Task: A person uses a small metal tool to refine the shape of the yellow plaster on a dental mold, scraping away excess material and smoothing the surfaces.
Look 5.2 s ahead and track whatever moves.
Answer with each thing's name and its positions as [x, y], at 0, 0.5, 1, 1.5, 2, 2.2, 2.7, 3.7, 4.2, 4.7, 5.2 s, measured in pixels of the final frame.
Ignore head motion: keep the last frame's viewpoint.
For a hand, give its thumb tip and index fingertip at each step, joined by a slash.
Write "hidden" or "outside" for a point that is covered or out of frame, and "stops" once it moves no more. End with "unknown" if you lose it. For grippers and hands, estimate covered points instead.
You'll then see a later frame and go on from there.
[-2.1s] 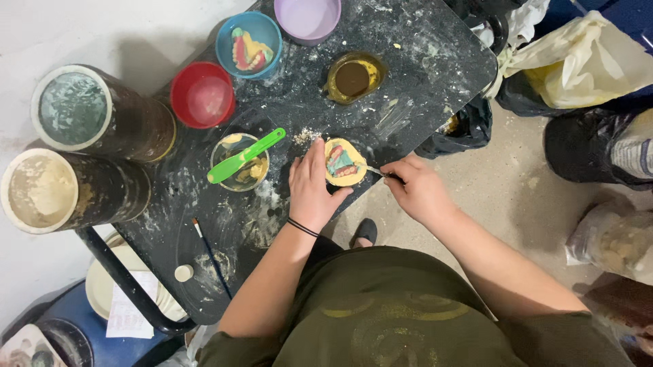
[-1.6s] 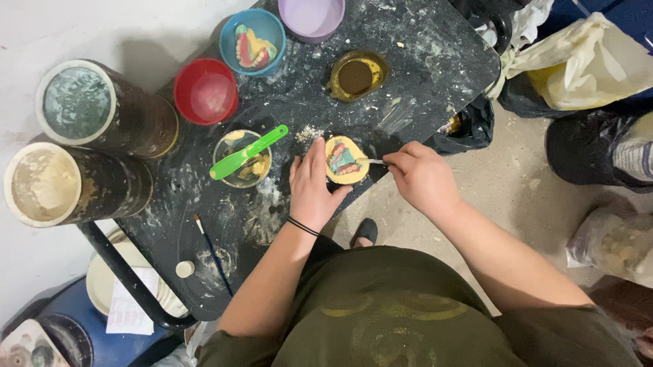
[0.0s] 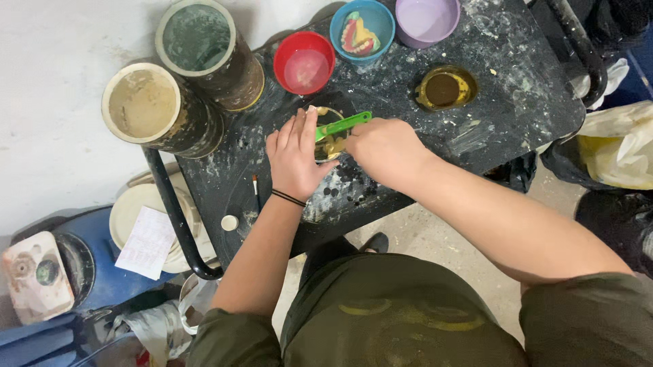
dental mold with yellow plaster: hidden [417, 162] [420, 163] [420, 161] [421, 161] [421, 162] [421, 162] [422, 165] [429, 162] [437, 163] [446, 157]
small metal sculpting tool: [345, 142] [465, 168] [448, 186] [452, 186] [450, 185] [451, 187] [449, 188] [452, 196] [459, 190] [455, 196] [388, 156]
left hand: [333, 163]/[312, 109] [373, 181]/[358, 140] [405, 195]/[406, 160] [401, 196]/[402, 161] [400, 198]/[401, 164] [400, 197]/[402, 163] [401, 198]/[403, 164] [404, 190]/[434, 135] [408, 183]/[429, 131] [426, 189]/[427, 134] [348, 165]/[315, 96]
right hand: [359, 149]/[360, 152] [472, 173]/[471, 168] [449, 190]/[452, 182] [455, 191]/[458, 185] [451, 190]/[453, 184] [453, 193]/[454, 188] [454, 193]/[453, 187] [455, 203]/[454, 197] [464, 196]/[462, 189] [458, 204]/[457, 197] [392, 164]/[391, 156]

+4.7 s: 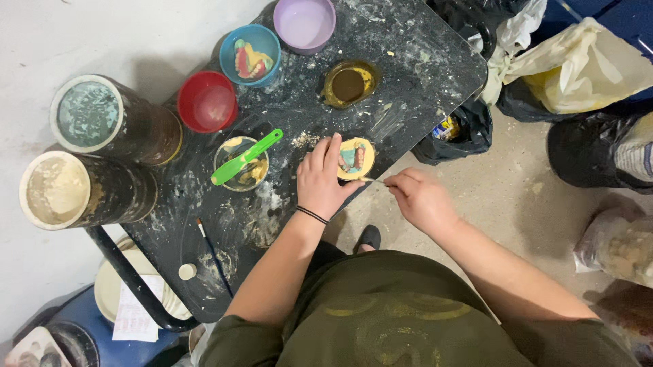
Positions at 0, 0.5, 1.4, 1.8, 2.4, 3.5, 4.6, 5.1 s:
dental mold with yellow plaster: [353, 159] [358, 151] [353, 159] [351, 157] [367, 161] [373, 163] [384, 149] [388, 147]
small metal sculpting tool: [386, 182] [306, 167] [401, 148] [410, 149] [458, 164] [460, 180] [470, 175] [484, 160]
left hand: [360, 184]/[337, 135] [276, 185]/[213, 135] [353, 191]/[332, 131] [363, 189]/[316, 122] [360, 205]/[311, 107] [385, 207]/[312, 117] [395, 195]/[323, 118] [398, 195]/[329, 119]
right hand: [391, 189]/[388, 183] [312, 173]/[309, 166] [399, 136]/[390, 148] [408, 137]/[398, 148] [463, 175]/[448, 146] [483, 186]/[472, 167] [491, 184]/[483, 162] [499, 168]/[498, 147]

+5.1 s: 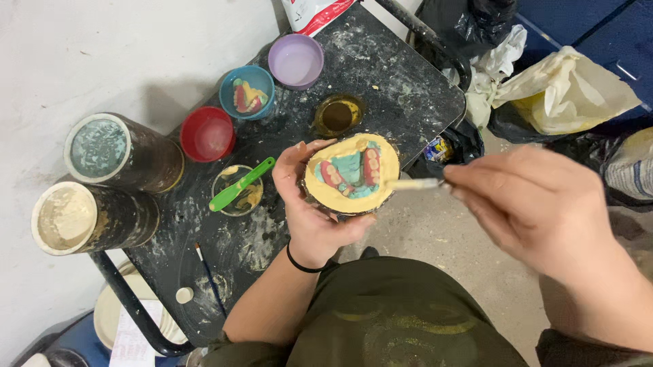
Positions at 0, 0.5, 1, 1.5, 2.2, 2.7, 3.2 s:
small metal sculpting tool: [441, 183] [435, 169] [425, 202] [424, 177] [382, 184] [381, 166] [366, 152]
left hand: [369, 216]/[306, 149] [376, 214]/[306, 151] [378, 199]/[305, 152] [380, 207]/[327, 151] [347, 204]/[333, 149] stops
right hand: [454, 190]/[451, 172] [449, 172]/[442, 161] [433, 209]/[425, 192] [427, 172]/[413, 175] [378, 176]/[372, 179] [380, 170]/[379, 165] [370, 152]/[368, 150]

